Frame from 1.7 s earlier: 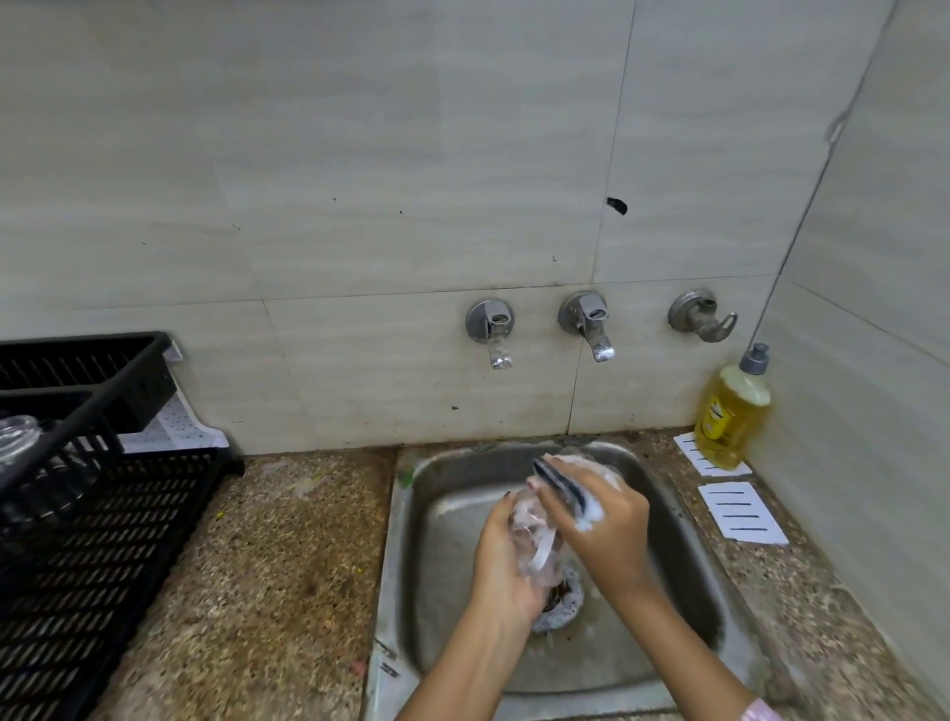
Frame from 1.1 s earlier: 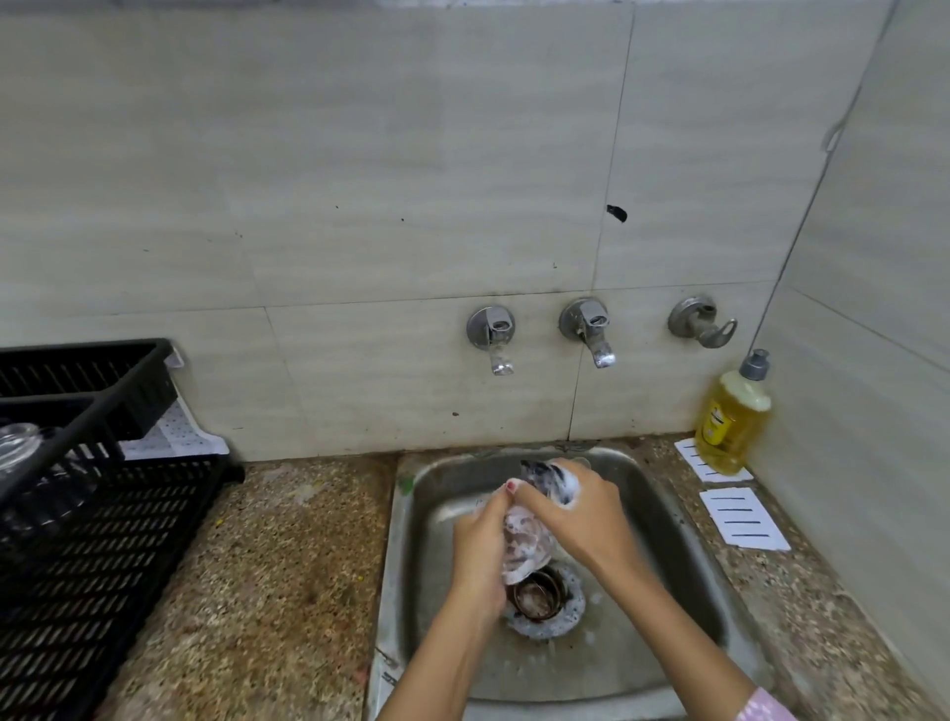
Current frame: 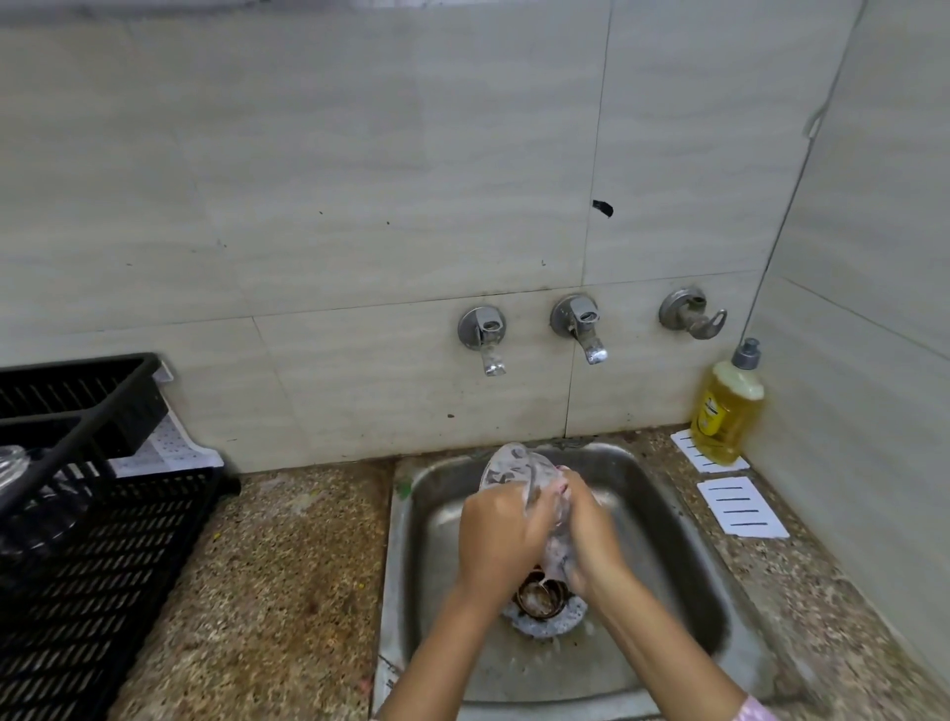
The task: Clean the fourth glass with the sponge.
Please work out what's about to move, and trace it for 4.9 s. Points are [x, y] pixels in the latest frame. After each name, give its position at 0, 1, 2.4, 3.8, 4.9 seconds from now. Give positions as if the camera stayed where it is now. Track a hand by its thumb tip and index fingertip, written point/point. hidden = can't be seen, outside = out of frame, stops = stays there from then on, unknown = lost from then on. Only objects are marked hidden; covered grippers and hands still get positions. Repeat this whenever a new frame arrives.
clear glass mug: [540, 517] [537, 543] [507, 480] [522, 559] [504, 540]
dark scouring sponge: [512, 468] [556, 473] [566, 490] [544, 546] [582, 522]
left hand: [556, 477]/[531, 523] [528, 483]/[523, 508] [544, 498]/[514, 448] [547, 603]/[547, 563] [523, 564]/[507, 514]
right hand: [551, 470]/[524, 487] [547, 474]/[541, 467] [540, 489]/[540, 487] [524, 563]/[511, 556] [563, 538]/[563, 501]

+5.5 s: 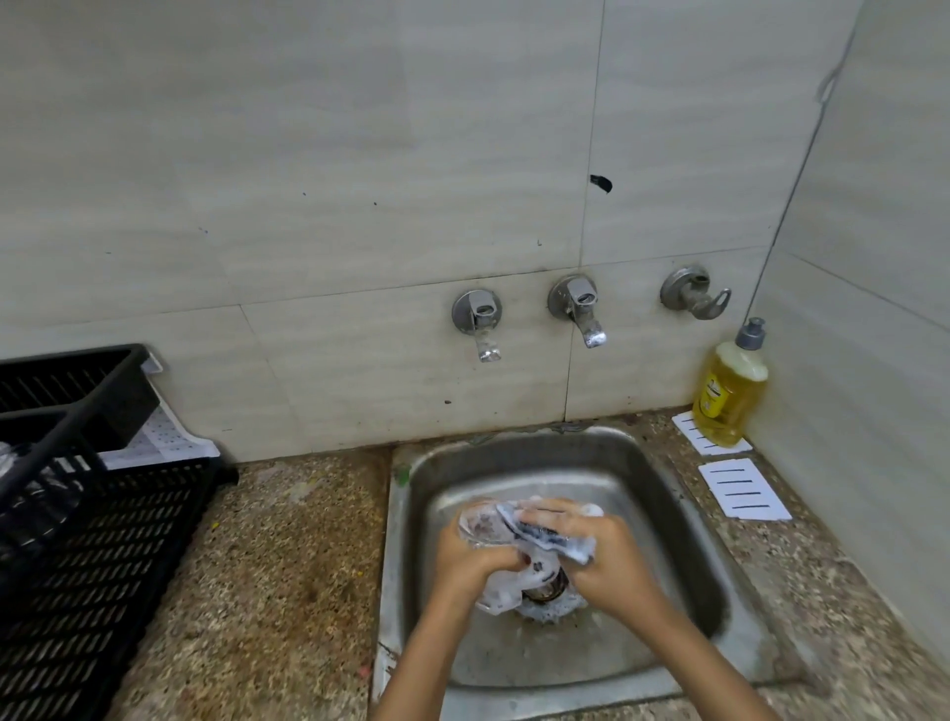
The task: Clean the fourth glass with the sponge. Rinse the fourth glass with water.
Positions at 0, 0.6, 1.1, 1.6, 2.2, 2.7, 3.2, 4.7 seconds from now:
clear glass mug: [499, 547] [513, 536] [513, 545] [514, 545] [523, 544] [520, 537] [547, 450] [584, 402]
dark scouring sponge: [552, 531] [723, 479] [740, 472] [750, 473] [736, 468] [728, 461] hidden hidden
left hand: [525, 559]/[517, 534] [534, 534]/[531, 512] [538, 544]/[529, 527] [540, 547]/[529, 526] [542, 545]/[539, 521] [545, 545]/[532, 514] [580, 479]/[550, 425] [615, 413]/[583, 380]
right hand: [532, 549]/[509, 508] [723, 501]/[728, 498] [754, 505]/[769, 523] [725, 495]/[739, 476] [727, 508]/[722, 489] [706, 478]/[719, 462] [600, 279]/[609, 276] [600, 278]/[575, 280]

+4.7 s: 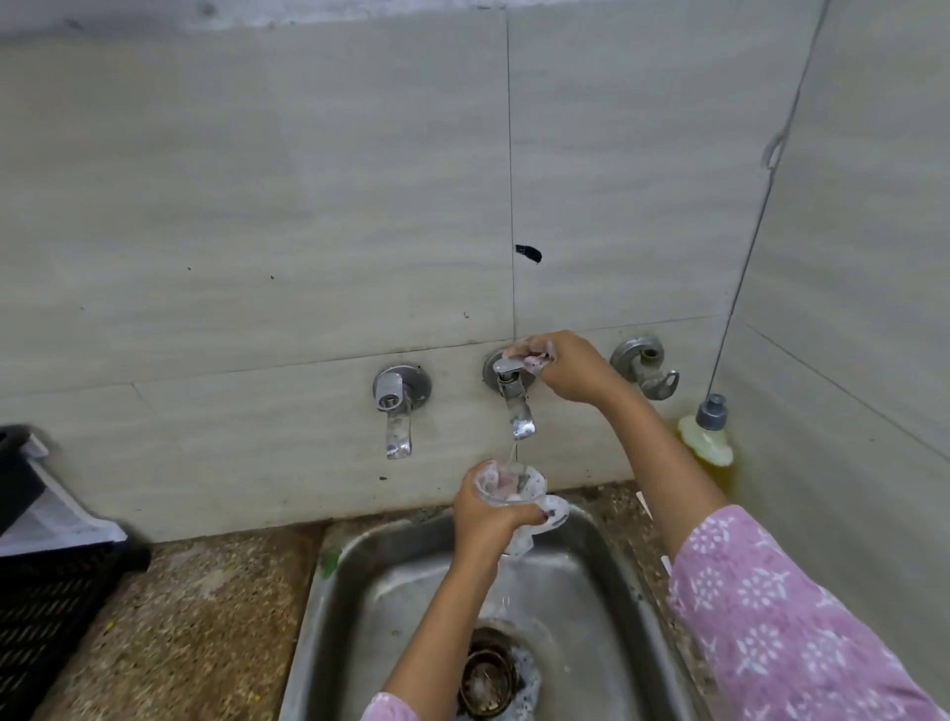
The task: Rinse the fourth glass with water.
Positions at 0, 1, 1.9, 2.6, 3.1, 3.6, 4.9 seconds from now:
clear glass mug: [514, 498] [504, 502] [493, 478] [480, 505] [468, 510] [487, 491] [503, 515]
left hand: [547, 513]/[515, 470] [539, 498]/[530, 480] [468, 454]/[477, 485] [484, 470]/[503, 475] [460, 484]/[483, 482] [504, 497]/[508, 487] [451, 498]/[497, 494]
right hand: [531, 357]/[506, 356] [507, 462]/[508, 484] [473, 481]/[500, 454] [482, 454]/[490, 461] [468, 480]/[458, 461] [498, 457]/[476, 475] [475, 496]/[489, 479]

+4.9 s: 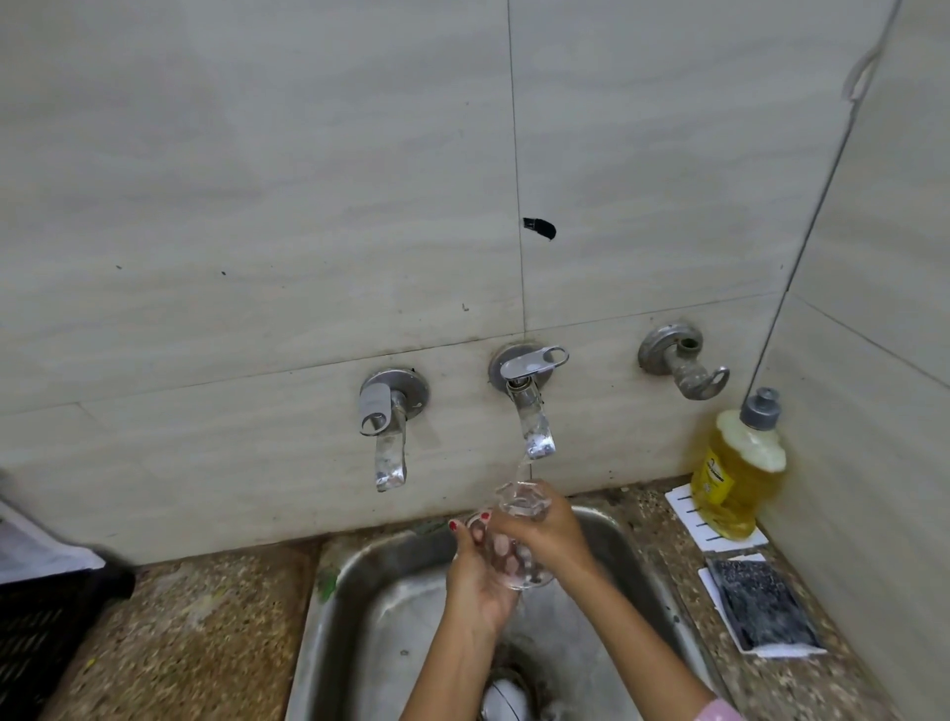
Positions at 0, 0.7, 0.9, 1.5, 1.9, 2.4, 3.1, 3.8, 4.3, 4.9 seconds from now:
clear glass mug: [518, 538] [507, 521] [520, 518] [521, 537] [522, 512] [518, 515] [550, 510] [517, 523] [504, 524] [501, 523]
left hand: [458, 518]/[511, 513] [499, 500]/[498, 477] [513, 501]/[469, 469] [526, 509]/[527, 491] [547, 534]/[536, 526] [501, 499]/[524, 489] [559, 515]/[568, 499] [504, 511]/[512, 480] [494, 483]/[523, 491] [489, 484]/[507, 491]
right hand: [485, 518]/[501, 498] [499, 486]/[495, 484] [518, 475]/[513, 480] [517, 508]/[497, 523] [536, 495]/[515, 501] [531, 478]/[524, 468] [577, 474]/[569, 474] [521, 523]/[511, 502] [504, 520]/[504, 512] [488, 521]/[474, 519]

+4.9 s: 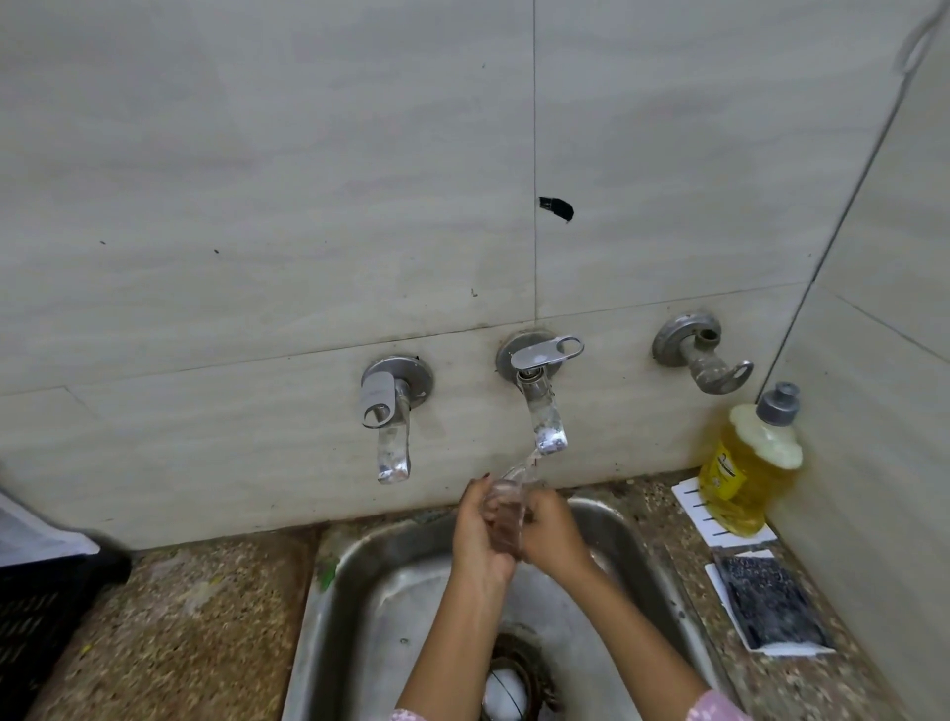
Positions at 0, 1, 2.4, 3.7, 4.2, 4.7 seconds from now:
left hand: [494, 475]/[512, 484] [544, 495]/[503, 460] [487, 478]/[531, 493] [485, 501]/[505, 500] [506, 490]/[514, 490] [478, 490]/[517, 518]
right hand: [492, 513]/[478, 511] [543, 478]/[521, 478] [526, 488]/[525, 485] [489, 509]/[496, 468] [503, 495]/[527, 469] [507, 502]/[509, 497]

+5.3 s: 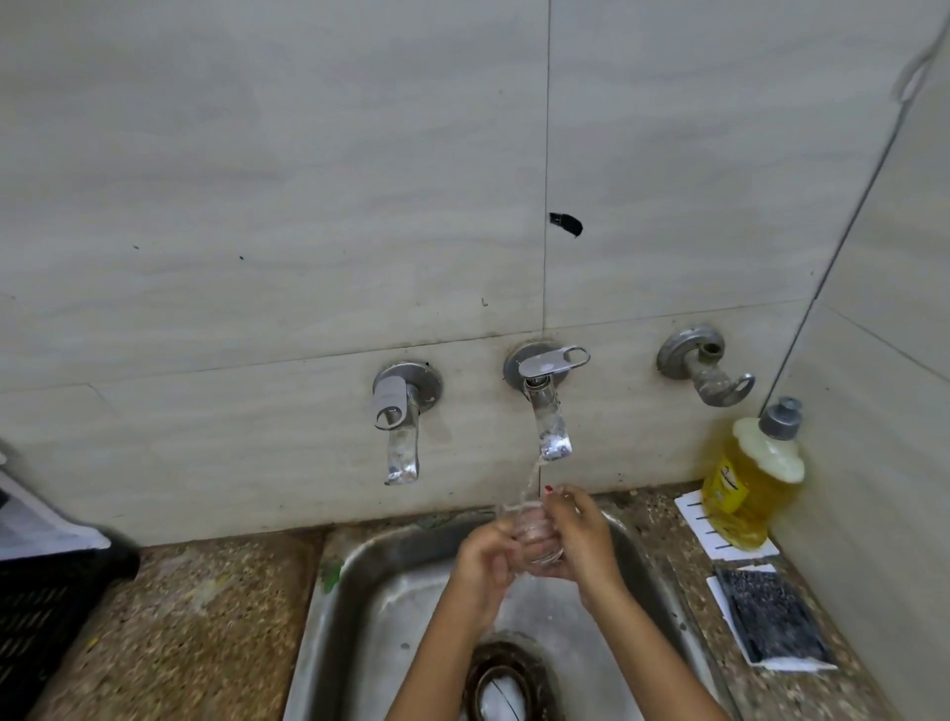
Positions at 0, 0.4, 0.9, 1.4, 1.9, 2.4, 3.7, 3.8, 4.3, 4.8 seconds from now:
clear glass mug: [531, 534] [517, 537] [527, 522] [566, 505] [546, 520] [508, 516] [506, 519] [500, 515] [508, 525] [511, 522]
left hand: [523, 533]/[551, 518] [518, 509]/[533, 504] [564, 553]/[534, 557] [592, 532]/[573, 533] [543, 483]/[563, 499] [489, 490]/[508, 497] [543, 553]/[513, 500] [535, 550]/[511, 500] [518, 561]/[519, 487] [515, 566]/[523, 494]
right hand: [544, 496]/[539, 498] [517, 504]/[521, 476] [534, 515]/[512, 519] [561, 513]/[543, 505] [554, 495]/[561, 477] [481, 518]/[487, 465] [528, 503]/[486, 517] [523, 515]/[494, 514] [509, 599]/[482, 535] [533, 583]/[503, 551]

